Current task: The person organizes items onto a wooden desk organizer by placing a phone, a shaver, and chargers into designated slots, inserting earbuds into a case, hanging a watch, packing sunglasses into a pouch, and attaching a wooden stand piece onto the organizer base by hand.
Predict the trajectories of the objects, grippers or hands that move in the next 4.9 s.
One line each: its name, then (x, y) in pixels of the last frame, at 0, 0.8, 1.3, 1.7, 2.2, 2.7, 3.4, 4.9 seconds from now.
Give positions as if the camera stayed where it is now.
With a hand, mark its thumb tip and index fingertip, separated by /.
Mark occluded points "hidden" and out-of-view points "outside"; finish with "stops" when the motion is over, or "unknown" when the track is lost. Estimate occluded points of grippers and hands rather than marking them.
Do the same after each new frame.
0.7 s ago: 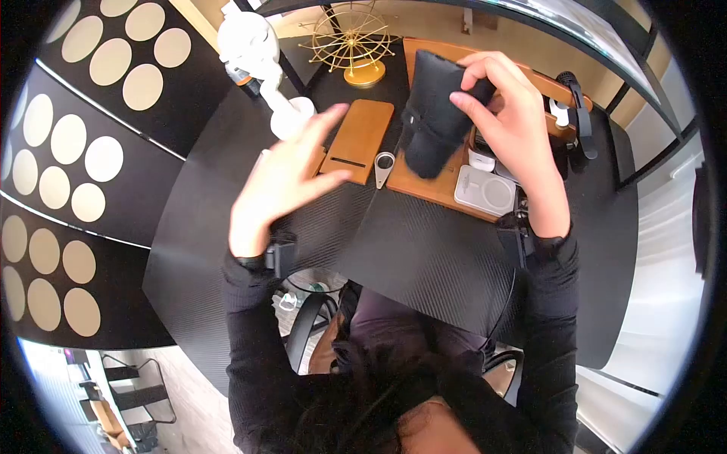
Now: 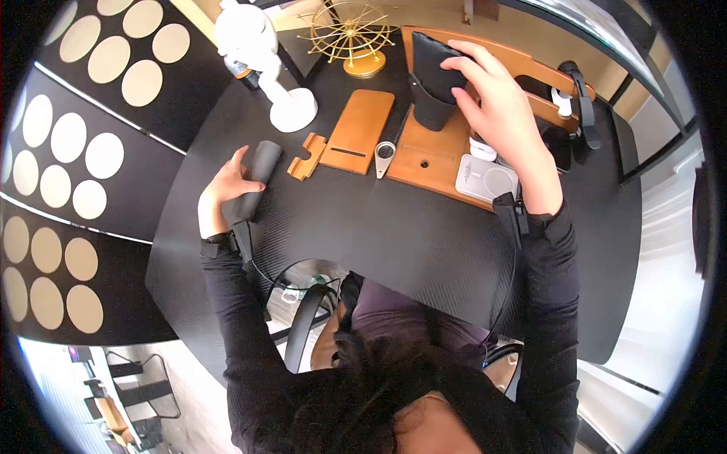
black leather pouch: (434, 82) (459, 75) (468, 81) stops
gray soft pouch: (259, 179) (430, 97) stops
small silver ring-topped gadget: (384, 158) (384, 158) (384, 158) (384, 158) (381, 158) (379, 158) (492, 70) (490, 70)
small notched wooden bracket: (307, 157) (307, 157) (307, 157) (307, 157) (307, 157) (303, 162) (323, 146) (336, 127)
left hand: (263, 191)/(248, 149) (449, 125)/(421, 72) (409, 120)/(393, 60) (309, 165)/(306, 129) (303, 164)/(308, 128) (297, 155)/(300, 139) (318, 139)/(317, 120) (336, 133)/(342, 109)
right hand: (462, 89)/(454, 67) (470, 72)/(464, 60) (427, 114)/(422, 108) (391, 174)/(390, 160) (379, 206)/(374, 193) (392, 186)/(392, 173) (497, 101)/(499, 91) (491, 100)/(490, 87)

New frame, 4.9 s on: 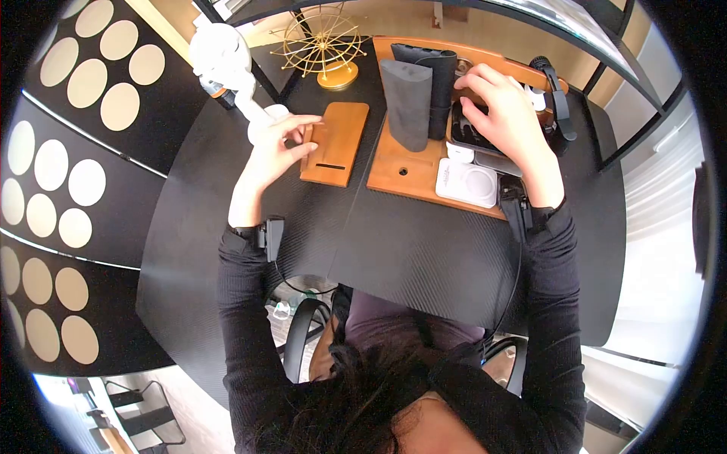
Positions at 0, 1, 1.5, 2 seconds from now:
small notched wooden bracket: (314, 142) (333, 162) (341, 175) (361, 153)
slotted wooden stand board: (337, 143) (337, 143) (349, 146) (345, 103)
left hand: (314, 148)/(318, 123) (334, 155)/(317, 129) (322, 166)/(314, 128) (343, 171)/(344, 124)
right hand: (465, 104)/(463, 90) (388, 198)/(378, 169) (378, 230)/(361, 179) (424, 278)/(410, 255)

